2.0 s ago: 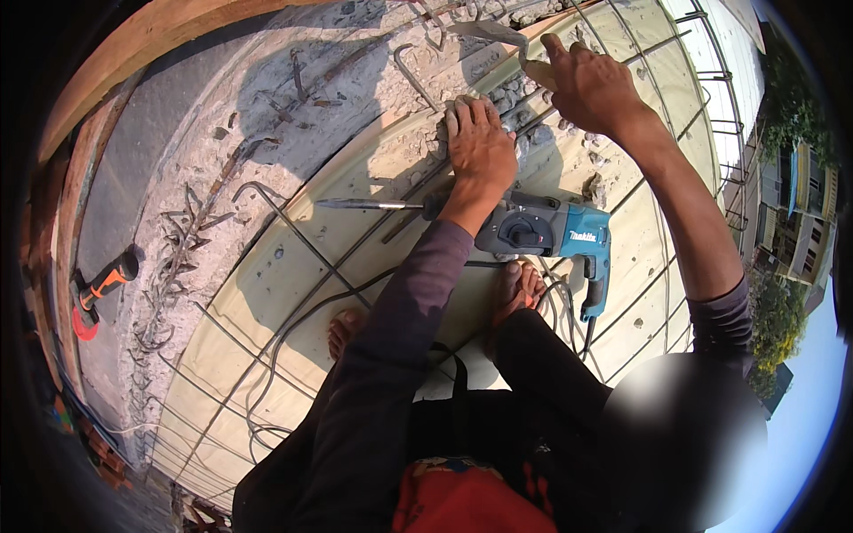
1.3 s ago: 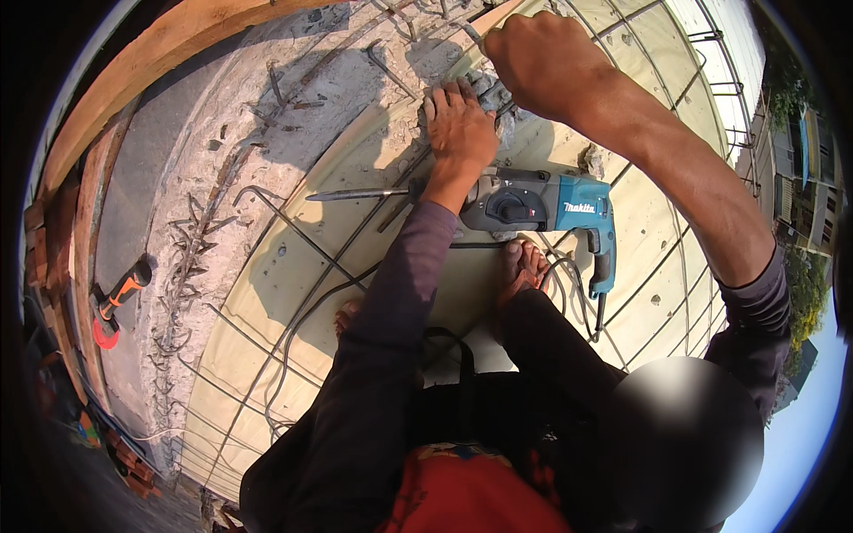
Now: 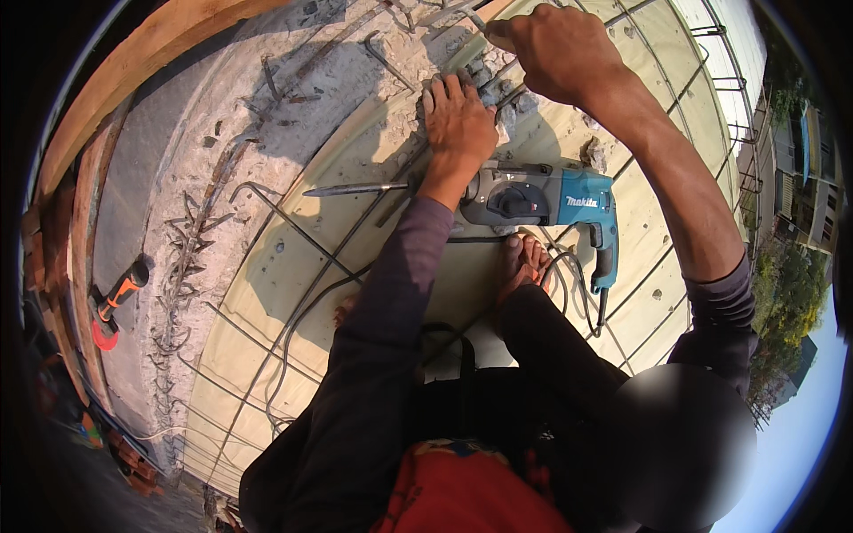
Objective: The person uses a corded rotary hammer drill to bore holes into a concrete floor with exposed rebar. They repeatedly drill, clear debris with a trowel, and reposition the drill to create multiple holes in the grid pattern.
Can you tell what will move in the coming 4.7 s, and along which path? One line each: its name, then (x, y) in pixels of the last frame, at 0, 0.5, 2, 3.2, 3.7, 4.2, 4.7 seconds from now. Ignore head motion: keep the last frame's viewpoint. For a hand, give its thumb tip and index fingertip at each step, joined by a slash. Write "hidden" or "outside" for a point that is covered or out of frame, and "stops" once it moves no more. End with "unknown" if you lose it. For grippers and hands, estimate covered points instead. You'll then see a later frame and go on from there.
wooden-handled trowel: (477, 21) (482, 31) (512, 36) (512, 16) (592, 60) (622, 172) (622, 172)
left hand: (492, 106)/(460, 74) (489, 106)/(458, 78) (490, 104)/(456, 72) (490, 109)/(454, 73) (482, 107)/(450, 77) (465, 194)/(433, 200) (496, 176)/(468, 176)
right hand: (529, 51)/(508, 32) (541, 66)/(514, 41) (563, 67)/(527, 28) (565, 50)/(530, 18) (639, 122)/(617, 74) (630, 220)/(637, 203) (577, 235)/(600, 200)

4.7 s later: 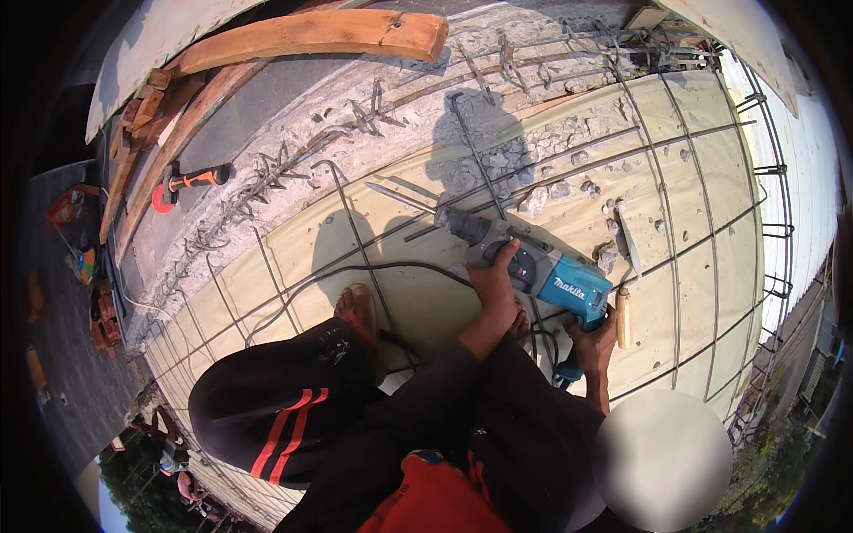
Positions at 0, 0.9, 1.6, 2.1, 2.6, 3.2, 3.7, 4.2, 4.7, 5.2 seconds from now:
teal Makita rotary hammer drill: (540, 270) (526, 261) (471, 218) (489, 248) (452, 234) (373, 193) (393, 194) (420, 193) (392, 225) (505, 252)
left hand: (512, 243)/(493, 236) (509, 183)/(559, 191) (467, 155)/(521, 161) (456, 170)/(501, 173) (423, 165)/(462, 163) (423, 161)/(462, 159) (426, 148)/(462, 147) (443, 147)/(475, 153) (435, 192)/(495, 193) (477, 173)/(522, 190)
right hand: (568, 325)/(603, 303) (531, 435)/(575, 378) (503, 421)/(532, 370) (477, 398)/(488, 373) (406, 385)/(424, 356) (304, 334)/(345, 292) (354, 346)/(365, 328) (397, 364)/(418, 322) (404, 458)/(433, 405) (487, 401)/(498, 369)

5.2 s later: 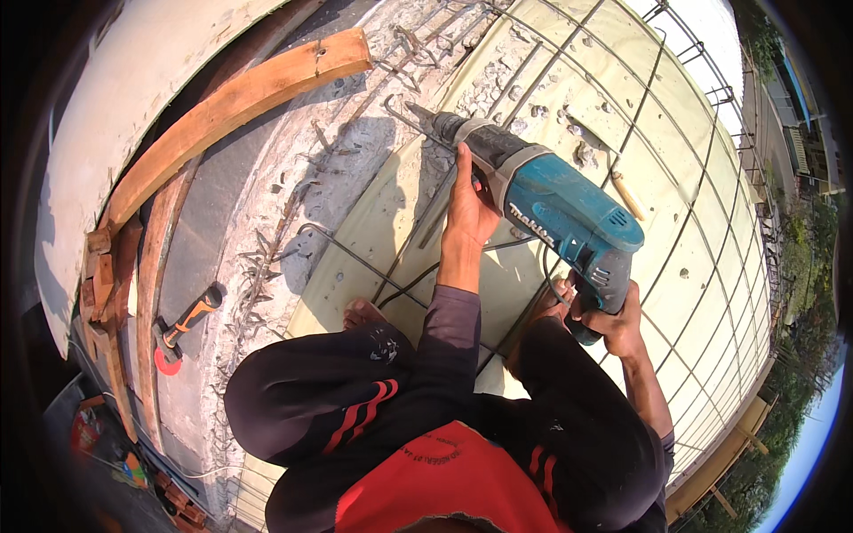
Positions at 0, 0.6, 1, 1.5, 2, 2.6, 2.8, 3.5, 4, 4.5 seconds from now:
teal Makita rotary hammer drill: (533, 187) (539, 118) (568, 142) (496, 172) (580, 188) (536, 173) (520, 191) (541, 194) (558, 142) (575, 125)
left hand: (459, 146)/(497, 141) (452, 80)/(486, 87) (503, 99)/(516, 113) (413, 126)/(456, 114) (457, 136)/(510, 129) (442, 135)/(471, 129) (425, 147)/(457, 141) (462, 146)/(487, 140) (487, 101)/(498, 105) (483, 100)/(504, 100)
right hand: (592, 322)/(583, 290) (606, 240)/(587, 207) (647, 234)/(620, 200) (561, 329)/(549, 267) (638, 332)/(642, 275) (605, 301)/(597, 263) (572, 323)/(574, 280) (593, 292)/(582, 259) (635, 236)/(612, 204) (655, 200)/(632, 173)

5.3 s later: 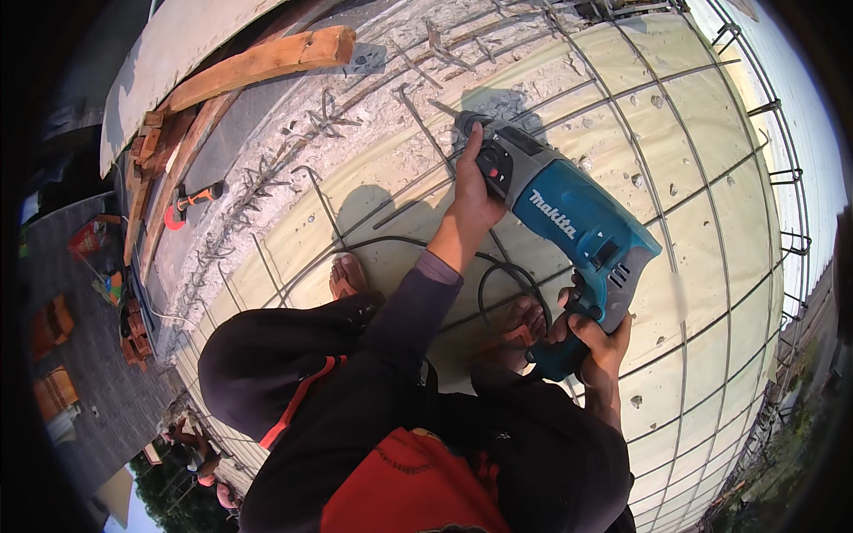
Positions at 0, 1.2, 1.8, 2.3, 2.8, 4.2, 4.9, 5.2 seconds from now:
teal Makita rotary hammer drill: (549, 200) (516, 179) (502, 234) (314, 275) (345, 257) (351, 272) stops
left hand: (472, 122)/(508, 129) (443, 110)/(476, 113) (413, 156)/(434, 159) (245, 278)/(266, 278) (298, 266)/(319, 267) (322, 336)/(316, 329) stops
right hand: (573, 317)/(575, 279) (561, 321)/(558, 278) (574, 341)/(566, 297) (387, 291)/(413, 260) (403, 276)/(433, 236) (454, 113)/(447, 105) (441, 116)/(436, 103) (441, 110)/(430, 100)

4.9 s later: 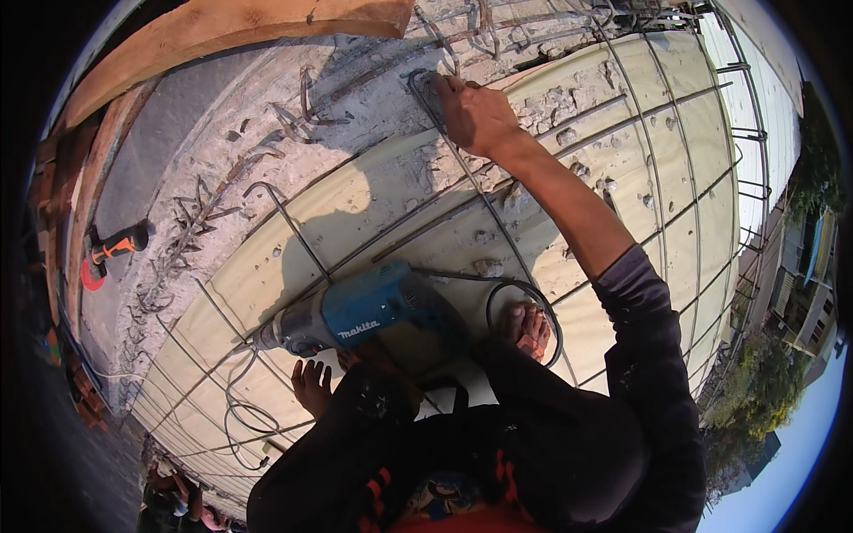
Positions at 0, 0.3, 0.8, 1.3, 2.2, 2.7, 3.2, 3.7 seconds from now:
wooden-handled trowel: (610, 208) (610, 208) (610, 208) (610, 208) (610, 208) (610, 208) (620, 231) (628, 252)
right hand: (453, 107)/(444, 89) (458, 102)/(442, 84) (467, 103)/(460, 92) (442, 105)/(438, 73) (461, 117)/(446, 58) (443, 118)/(437, 61) (468, 118)/(449, 71) (618, 255)/(644, 237)

